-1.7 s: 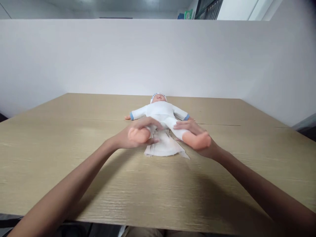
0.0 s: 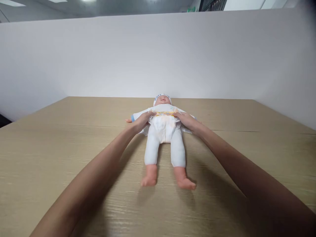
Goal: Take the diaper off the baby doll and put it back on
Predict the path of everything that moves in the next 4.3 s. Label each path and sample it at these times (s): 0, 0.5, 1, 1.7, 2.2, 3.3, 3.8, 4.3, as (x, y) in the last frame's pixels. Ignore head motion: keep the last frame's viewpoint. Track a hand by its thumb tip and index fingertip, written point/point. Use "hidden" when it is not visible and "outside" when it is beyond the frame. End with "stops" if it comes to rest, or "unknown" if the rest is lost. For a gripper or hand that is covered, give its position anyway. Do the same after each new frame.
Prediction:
white diaper with orange print: (163, 127) (164, 141) (168, 146) (166, 149) (164, 146) (162, 148) (166, 150) (167, 148)
left hand: (157, 114)/(159, 116) (146, 121)/(146, 120) (186, 140)/(181, 130) (184, 143)/(178, 126) (147, 133)/(151, 125) (151, 120)/(152, 131) (168, 163)/(164, 169) (166, 160)/(154, 165)

